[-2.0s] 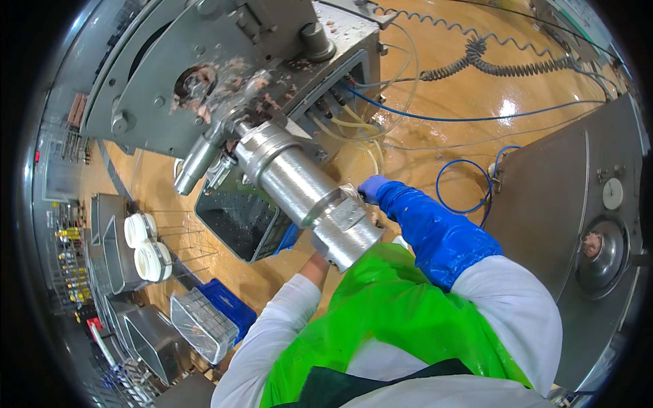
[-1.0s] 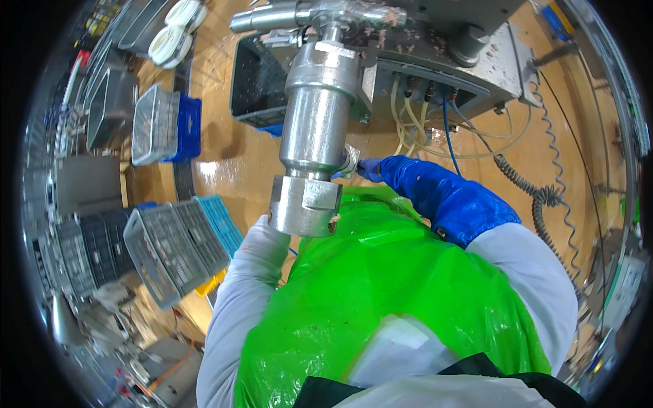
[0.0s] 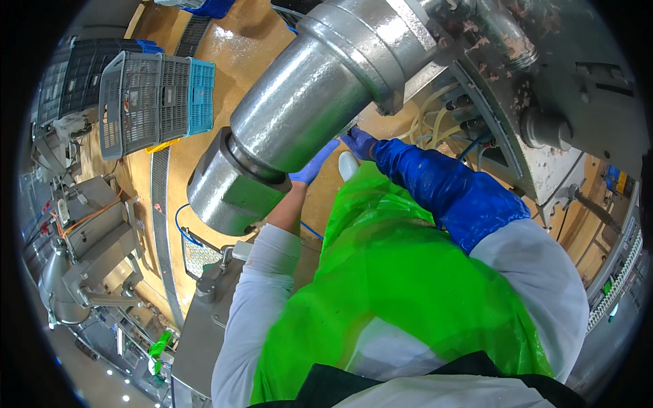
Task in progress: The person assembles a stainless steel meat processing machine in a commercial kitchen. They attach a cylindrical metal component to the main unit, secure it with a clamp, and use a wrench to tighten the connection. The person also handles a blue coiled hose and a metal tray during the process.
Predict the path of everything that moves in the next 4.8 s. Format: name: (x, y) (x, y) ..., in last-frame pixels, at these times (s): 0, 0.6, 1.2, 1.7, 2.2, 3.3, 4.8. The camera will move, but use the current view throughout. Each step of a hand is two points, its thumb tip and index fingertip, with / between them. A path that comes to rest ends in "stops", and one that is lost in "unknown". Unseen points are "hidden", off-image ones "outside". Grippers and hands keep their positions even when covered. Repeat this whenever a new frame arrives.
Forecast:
pneumatic cylinder with piston rod: (347, 131) (351, 121) (345, 126) (349, 128) hidden (355, 142) (550, 305)
left hand: (344, 144)/(325, 123) (347, 133)/(328, 114) (346, 138)/(340, 95) (339, 137)/(328, 109) (336, 144)/(327, 131) (356, 132)/(352, 123) (542, 318)/(547, 303)
right hand: (340, 137)/(340, 130) (341, 136)/(341, 128) (344, 136)/(344, 128) (342, 137)/(344, 131) (337, 144)/(342, 136) (355, 154)/(360, 151) (520, 284)/(521, 275)

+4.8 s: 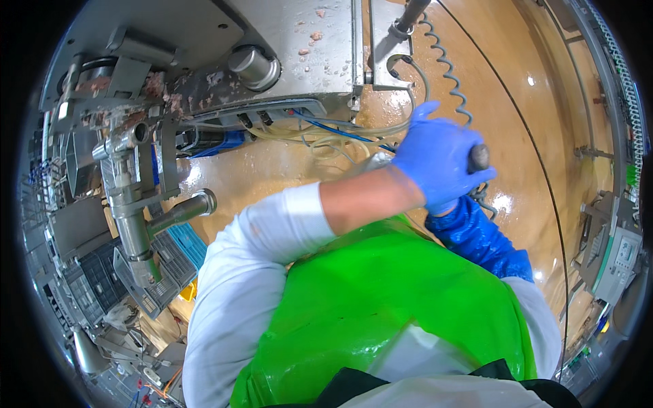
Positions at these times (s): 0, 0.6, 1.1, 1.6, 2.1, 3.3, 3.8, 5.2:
pneumatic cylinder with piston rod: (477, 158) (487, 116) (415, 53) (396, 53) (399, 62) (522, 131) (446, 68) (405, 71)
left hand: (485, 183)/(472, 160) (347, 81)/(351, 57) (350, 82)/(349, 56) (349, 77)/(351, 51) (345, 79)/(349, 53) (418, 175)/(421, 143) (438, 159)/(418, 130) (384, 113)/(382, 120)
right hand: (376, 186)/(382, 173) (510, 71)/(511, 83) (408, 19)/(413, 25) (376, 27)/(384, 28) (382, 27)/(390, 32) (579, 138)/(575, 145) (443, 22)/(450, 28) (417, 29)/(414, 22)

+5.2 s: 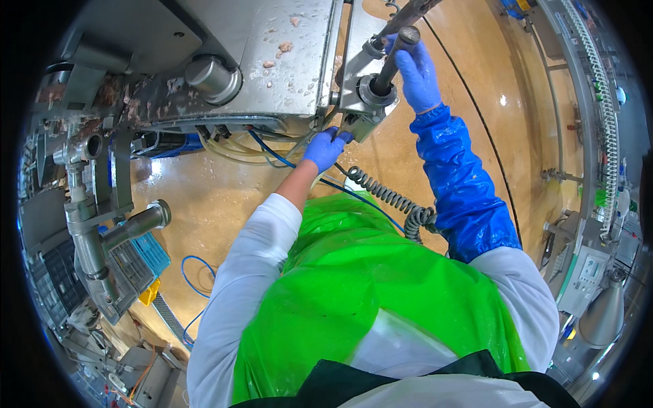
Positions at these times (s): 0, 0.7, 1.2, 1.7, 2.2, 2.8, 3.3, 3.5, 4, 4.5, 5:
steel cylindrical valve housing with side pipe: (94, 253) (94, 253) (94, 253) (94, 253) (103, 238) (114, 225) (111, 231) (116, 231) (110, 238) (130, 247) (160, 255)
large steel open-ended wrench: hidden hidden hidden hidden hidden hidden hidden hidden (94, 76) (94, 76) (125, 49)
left hand: (347, 134)/(345, 141) (348, 134)/(344, 134) (193, 210)/(193, 204) (129, 230)/(120, 220) (123, 221)/(122, 205) (134, 225)/(136, 207) (128, 234)/(132, 219) (124, 238)/(128, 223) (64, 152)/(68, 143) (135, 139)/(139, 134) (129, 59)/(137, 32)
right hand: (396, 51)/(394, 43) (399, 81)/(386, 80) (415, 91)/(410, 84) (382, 103)/(377, 94) (261, 122)/(259, 116) (155, 212)/(154, 204) (142, 239)/(134, 214) (133, 228)/(137, 206) (116, 237)/(119, 217) (127, 224)/(128, 219) (148, 222)/(156, 218)

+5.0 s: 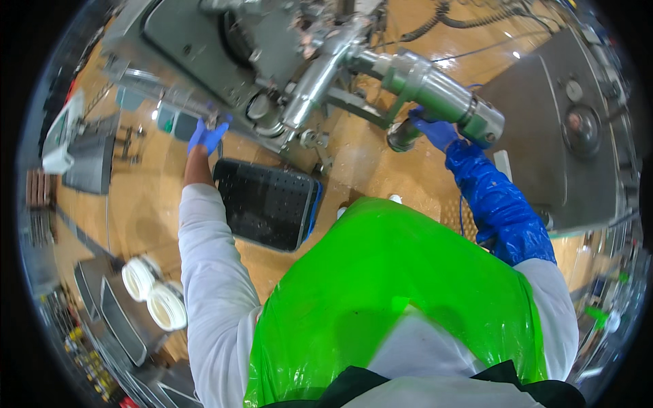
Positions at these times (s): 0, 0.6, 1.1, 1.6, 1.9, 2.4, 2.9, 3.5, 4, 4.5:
steel cylindrical valve housing with side pipe: (449, 102) (448, 109) (435, 99) stops
large steel open-ended wrench: (211, 120) (200, 176) (307, 194) (403, 29) (399, 49) (397, 38) (385, 53) (395, 44) (396, 47) (382, 43)
left hand: (226, 122)/(201, 117) (206, 210)/(196, 209) (176, 239)/(189, 189) unknown
right hand: (415, 121)/(413, 114) (412, 125)/(415, 117) (394, 186)/(405, 151) outside outside outside outside outside outside outside

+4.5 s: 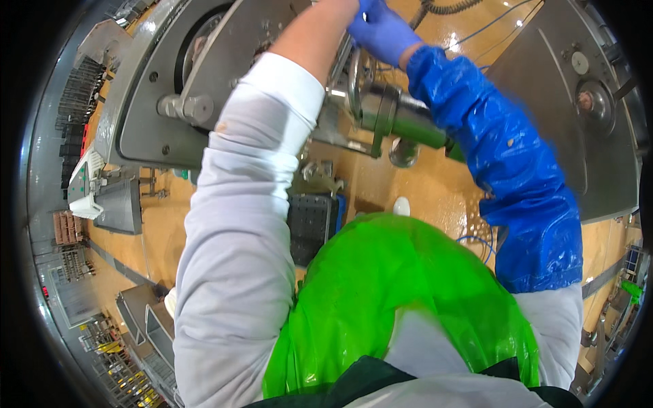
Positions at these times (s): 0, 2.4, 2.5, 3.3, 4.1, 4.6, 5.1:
steel cylindrical valve housing with side pipe: (416, 122) (431, 135) (428, 134) (432, 127) (438, 118) (441, 122) (434, 125)
large steel open-ended wrench: (354, 71) hidden hidden (186, 244) (193, 169) (192, 174) hidden
left hand: outside (385, 9)/(383, 18) (392, 8)/(389, 19) (154, 270)/(153, 258) (208, 152)/(217, 153) (368, 138)/(358, 112) (329, 108)/(342, 115)
right hand: (353, 19)/outside (421, 149)/(411, 129) (417, 148)/(407, 128) (418, 143)/(410, 128) (419, 133)/(423, 122) (417, 136)/(415, 125) (404, 148)/(400, 120)

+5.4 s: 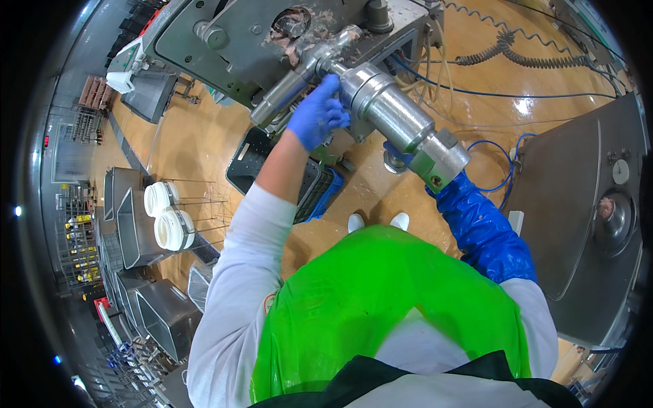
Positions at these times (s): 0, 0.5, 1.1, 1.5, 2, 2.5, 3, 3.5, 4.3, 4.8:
steel cylindrical valve housing with side pipe: (414, 130) (414, 131) (414, 132) (416, 132) (411, 125) (470, 188) (377, 189) (324, 243) (283, 174) (304, 172)
steel union nut: (359, 87) (357, 89) (360, 87) (353, 85) (340, 79) (340, 79) (340, 79) (340, 79) hidden hidden
left hand: (325, 86)/(341, 90) (322, 81)/(340, 82) (335, 68)/(357, 79) (310, 83)/(336, 86) (306, 121)/(319, 117) (251, 306)/(257, 299) (329, 331)/(324, 324) (286, 362)/(279, 362) (311, 369)/(311, 381) (313, 381)/(315, 390)

